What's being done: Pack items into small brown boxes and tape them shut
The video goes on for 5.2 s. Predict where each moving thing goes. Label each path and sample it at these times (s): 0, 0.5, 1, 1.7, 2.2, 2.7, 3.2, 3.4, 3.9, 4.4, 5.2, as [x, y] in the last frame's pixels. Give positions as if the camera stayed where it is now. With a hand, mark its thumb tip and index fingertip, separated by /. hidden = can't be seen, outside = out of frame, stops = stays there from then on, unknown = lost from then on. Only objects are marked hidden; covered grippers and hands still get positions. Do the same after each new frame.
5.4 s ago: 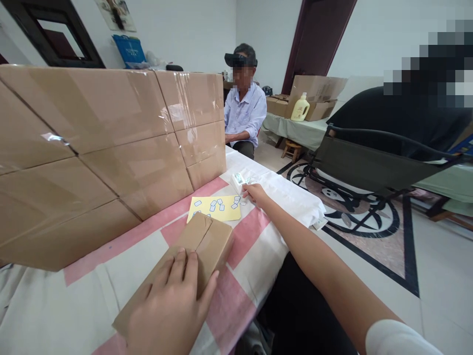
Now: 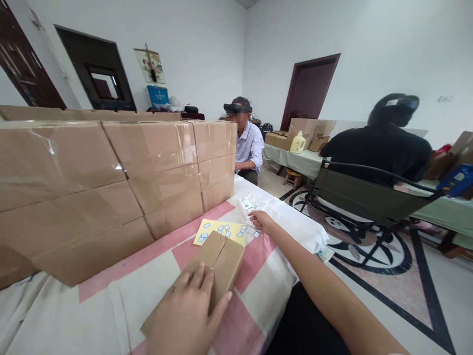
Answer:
small brown cardboard box: [201, 280] [210, 302] [207, 304] [202, 303] [210, 301] [212, 299] [211, 299] [211, 298] [206, 303] [207, 303] [213, 299]
strip of clear tape: hidden [230, 244] [210, 254] [216, 268] [214, 283] [209, 287] [204, 287] [203, 290] [206, 286] [207, 288] [213, 285]
left hand: [218, 287]/[210, 272] [209, 304]/[212, 275] [207, 315]/[212, 286] [205, 324]/[199, 303] [204, 322]/[192, 303] [208, 325]/[198, 300] [213, 323]/[203, 271] [213, 324]/[204, 275] [203, 313]/[199, 286] [193, 279]/[203, 280] [201, 281]/[196, 256]
right hand: [249, 214]/[249, 215] [234, 240]/[224, 237] [213, 265]/[196, 237] [211, 270]/[206, 245] [207, 292]/[196, 267] [211, 290]/[192, 274] [201, 292]/[186, 259] [199, 296]/[186, 265] [193, 293]/[186, 271] [197, 295]/[191, 269] [205, 293]/[196, 261]

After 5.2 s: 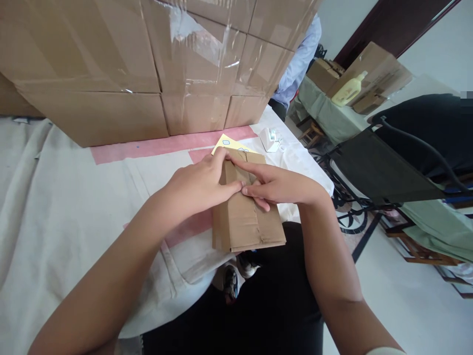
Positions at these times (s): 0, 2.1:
left hand: [239, 182]/[230, 160] [244, 188]/[237, 153]
right hand: [244, 192]/[230, 164] [269, 181]/[261, 163]

